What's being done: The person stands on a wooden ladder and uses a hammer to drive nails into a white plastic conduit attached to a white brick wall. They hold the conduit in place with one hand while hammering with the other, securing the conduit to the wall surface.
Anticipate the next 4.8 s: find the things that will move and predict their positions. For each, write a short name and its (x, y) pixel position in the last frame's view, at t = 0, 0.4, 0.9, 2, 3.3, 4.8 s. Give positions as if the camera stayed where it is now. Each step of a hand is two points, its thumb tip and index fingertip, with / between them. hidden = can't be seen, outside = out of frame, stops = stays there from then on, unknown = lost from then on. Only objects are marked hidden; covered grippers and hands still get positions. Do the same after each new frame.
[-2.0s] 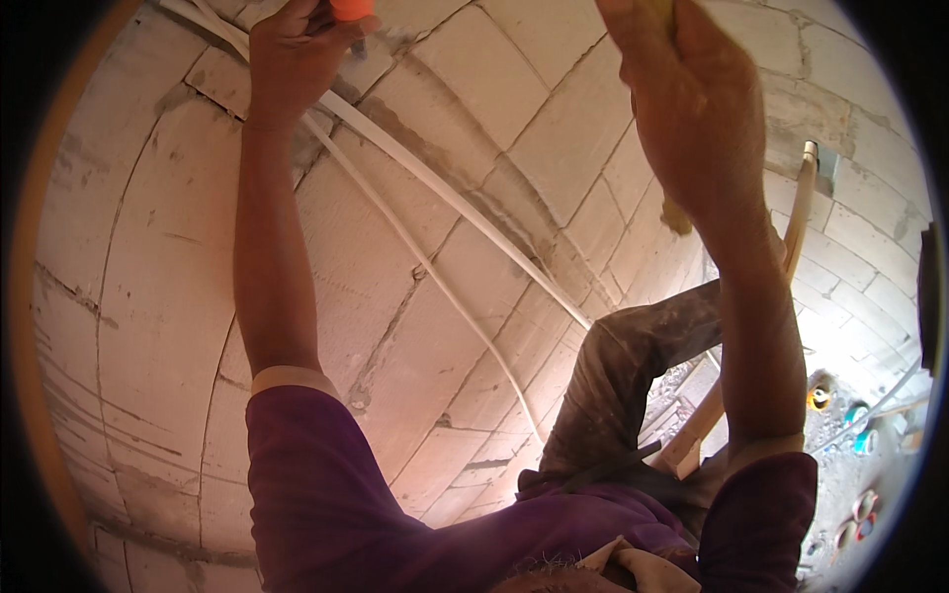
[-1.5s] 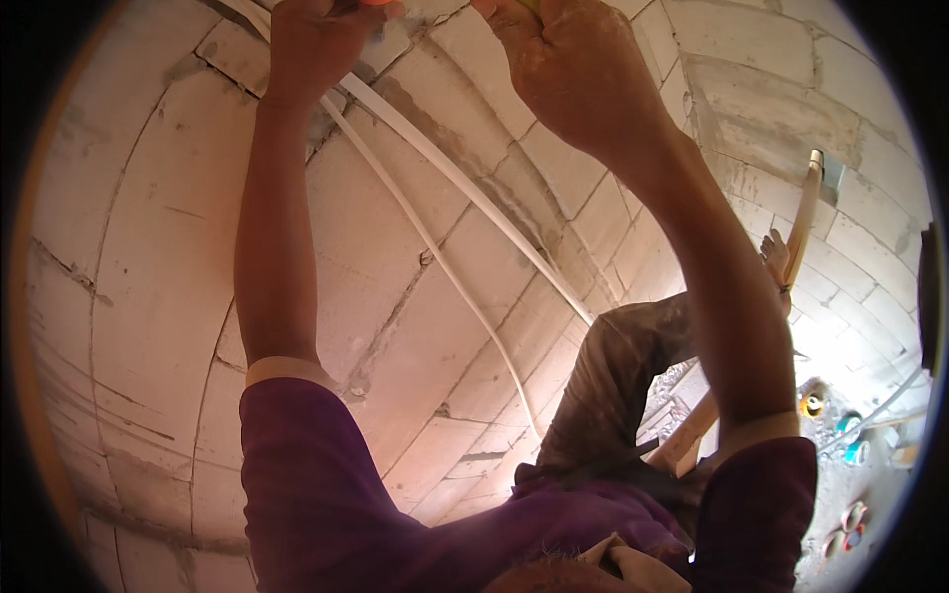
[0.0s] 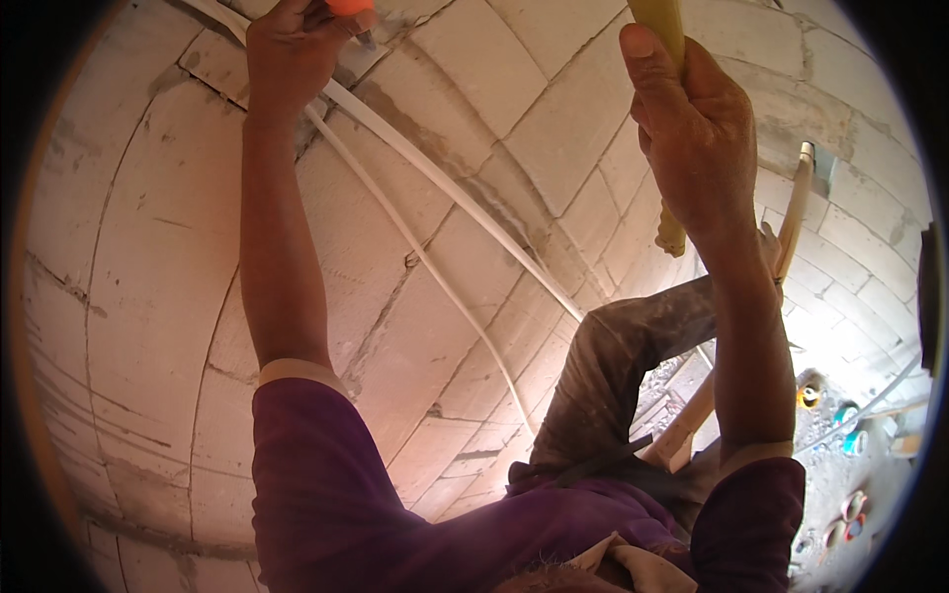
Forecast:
claw hammer with yellow handle: (661, 42) (660, 106) (651, 185) hidden (770, 220) (640, 32)
chisel with orange handle: (350, 7) (364, 9) outside (380, 10) outside (357, 26)
left hand: (363, 12)/outside (371, 15)/outside (365, 13)/outside (385, 16)/outside (332, 6)/outside (371, 34)/(353, 15)
right hand: (627, 30)/(634, 92) outside outside/(564, 9) (495, 8)/(542, 35) (767, 220)/(745, 264) (542, 39)/(559, 64)

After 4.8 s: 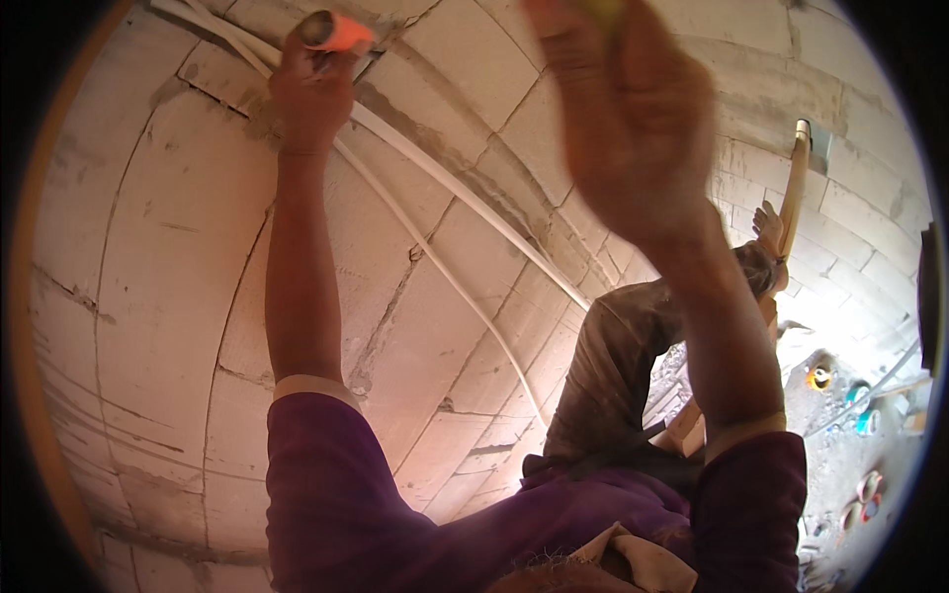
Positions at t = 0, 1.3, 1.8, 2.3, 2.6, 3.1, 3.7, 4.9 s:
claw hammer with yellow handle: (601, 13) (705, 302) (647, 173) (547, 51) outside outside outside outside
chisel with orange handle: (344, 34) (240, 312) (211, 346) (215, 349) (236, 372) (242, 374) (232, 390) (228, 395)
left hand: (359, 41)/(339, 24) (259, 290)/(231, 273) (203, 328)/(176, 311) (211, 330)/(183, 316) (232, 353)/(201, 341) (251, 355)/(216, 342) (237, 368)/(202, 361) (227, 378)/(197, 364)
right hand: (509, 28)/(531, 52) (708, 313)/(688, 329) (656, 176)/(632, 197) (544, 54)/(533, 61) outside outside outside outside

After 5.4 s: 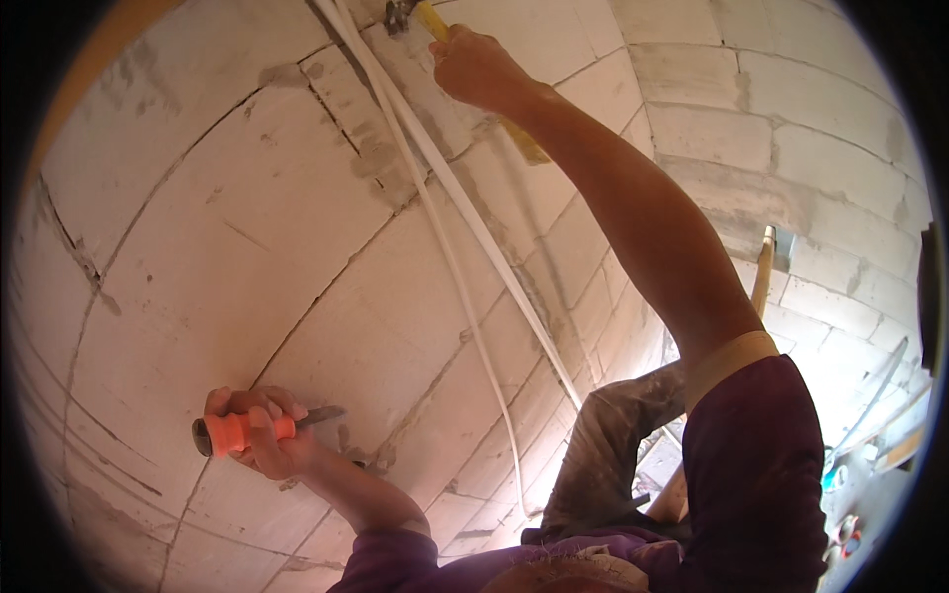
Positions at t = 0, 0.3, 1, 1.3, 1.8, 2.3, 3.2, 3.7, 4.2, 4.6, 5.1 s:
claw hammer with yellow handle: (439, 28) (527, 113) (507, 79) (498, 64) hidden hidden (499, 119) (500, 106) (495, 102) (688, 178) (669, 361)
chisel with orange handle: (252, 430) (257, 426) (260, 422) (262, 420) (255, 423) (258, 414) (262, 417) (261, 426) (268, 416) (311, 353) (598, 367)
left hand: (250, 410)/(218, 384) (258, 405)/(226, 377) (257, 399)/(229, 372) (258, 395)/(229, 368) (250, 401)/(220, 374) (249, 393)/(221, 361) (260, 395)/(227, 369) (260, 404)/(228, 378) (271, 394)/(241, 367) (329, 340)/(311, 309) (615, 358)/(610, 353)
right hand: (439, 57)/(443, 60) (460, 36)/(464, 32) (481, 71)/(484, 72) (505, 92)/(506, 81) (519, 32)/(531, 44) (513, 147)/(522, 146) (509, 134)/(514, 134) (499, 117)/(517, 120) (494, 120)/(509, 122) (686, 186)/(680, 220) (666, 380)/(663, 393)

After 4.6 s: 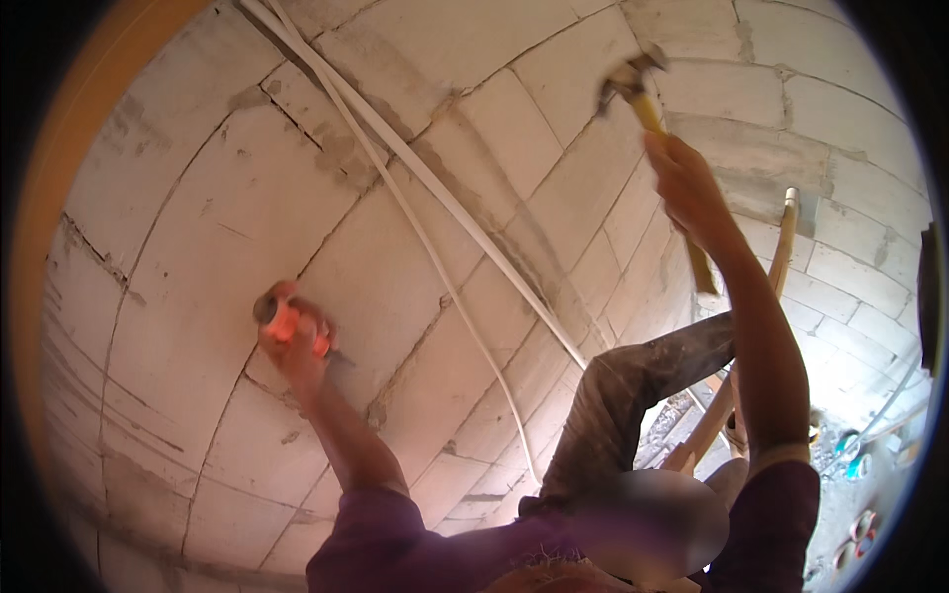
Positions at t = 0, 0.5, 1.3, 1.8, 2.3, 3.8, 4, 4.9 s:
claw hammer with yellow handle: (652, 126) (648, 323) (616, 414) (654, 370) (602, 375) (195, 423) (197, 430) (204, 436)
chisel with orange handle: (292, 323) (564, 328) (591, 384) (667, 400) (674, 405) (427, 78) (420, 77) (388, 37)
left hand: (306, 312)/(291, 287) (580, 319)/(578, 314) (590, 373)/(606, 365) (676, 411)/(666, 384) (621, 408)/(628, 398) (154, 389)/(117, 384) (162, 404)/(126, 397) (167, 410)/(134, 405)
right hand: (649, 135)/(651, 171) (643, 343)/(645, 357) (637, 428)/(650, 407) (651, 418)/(662, 395) (655, 422)/(665, 386) (428, 86)/(437, 73) (421, 88)/(427, 70) (391, 49)/(400, 39)

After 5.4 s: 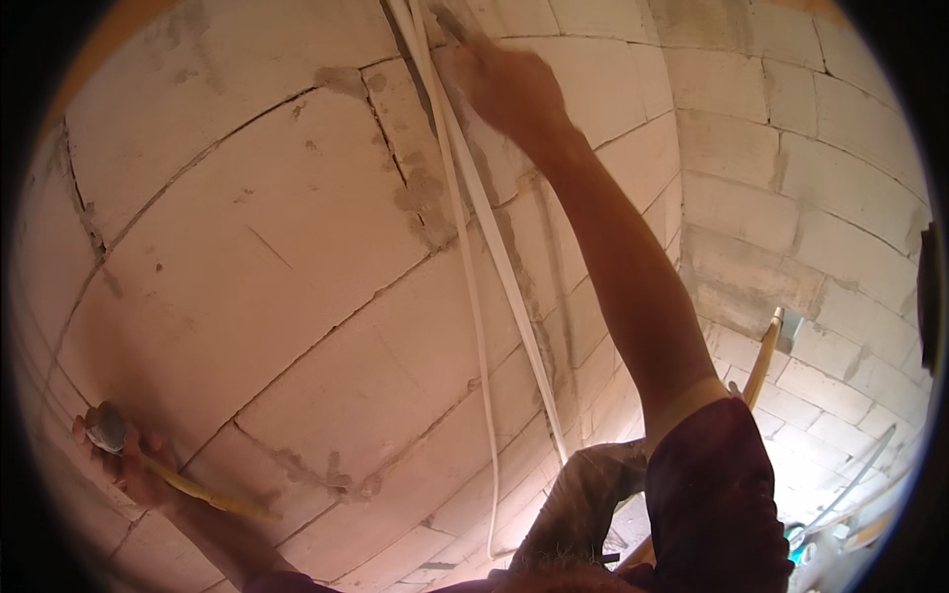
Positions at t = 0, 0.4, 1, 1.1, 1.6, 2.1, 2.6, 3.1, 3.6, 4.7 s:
claw hammer with yellow handle: (169, 476) (168, 475) (181, 472) (178, 472) (181, 471) (185, 472) (181, 478) (194, 468) (182, 469) (163, 477)
chisel with orange handle: (466, 43) (497, 87) (477, 33) (479, 13) (497, 28) (460, 12) (458, 50) (467, 3) (475, 25) (521, 129)
left hand: (125, 433)/(83, 415) (121, 429)/(83, 410) (136, 426)/(92, 406) (132, 424)/(91, 408) (130, 422)/(90, 405) (138, 416)/(95, 400) (135, 422)/(93, 405) (142, 407)/(100, 388) (134, 415)/(93, 399) (114, 426)/(75, 414)
right hand: (465, 47)/(470, 43) (496, 94)/(495, 90) (483, 36)/(489, 38) (479, 13)/(484, 19) (488, 43)/(502, 48) (460, 23)/(463, 24) (476, 67)/(475, 67) (470, 26)/(478, 28) (478, 34)/(486, 37) (516, 143)/(518, 131)

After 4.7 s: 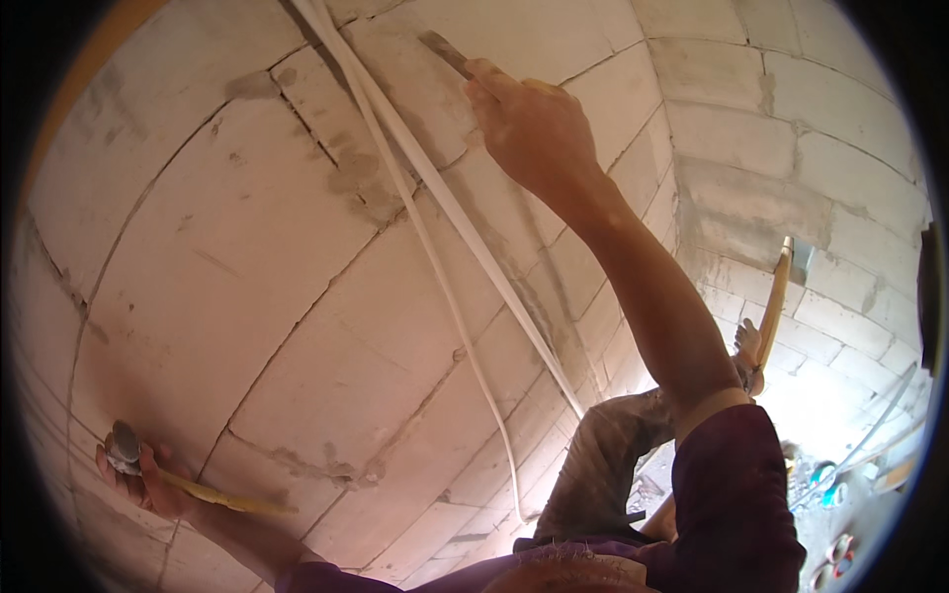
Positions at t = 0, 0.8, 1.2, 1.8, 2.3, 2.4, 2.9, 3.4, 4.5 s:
claw hammer with yellow handle: (187, 485) (187, 484) (188, 478) (198, 468) (195, 466) (189, 469) (183, 457) (183, 450) (223, 399)
chisel with orange handle: (474, 79) (460, 61) (427, 21) outside (438, 51) (449, 63) (648, 314) (693, 412) (687, 487)
left hand: (136, 447)/(100, 445) (131, 446)/(98, 442) (141, 441)/(102, 435) (149, 423)/(108, 415) (147, 425)/(107, 416) (140, 426)/(101, 418) (133, 410)/(102, 396) (134, 393)/(102, 375) (215, 324)/(183, 295)
right hand: (470, 94)/(474, 82) (438, 62)/(441, 64) (441, 40)/(443, 54) (386, 9)/(395, 8) (428, 6)/(447, 19) (462, 76)/(471, 77) (643, 321)/(641, 317) (688, 419)/(684, 412) (680, 493)/(686, 484)

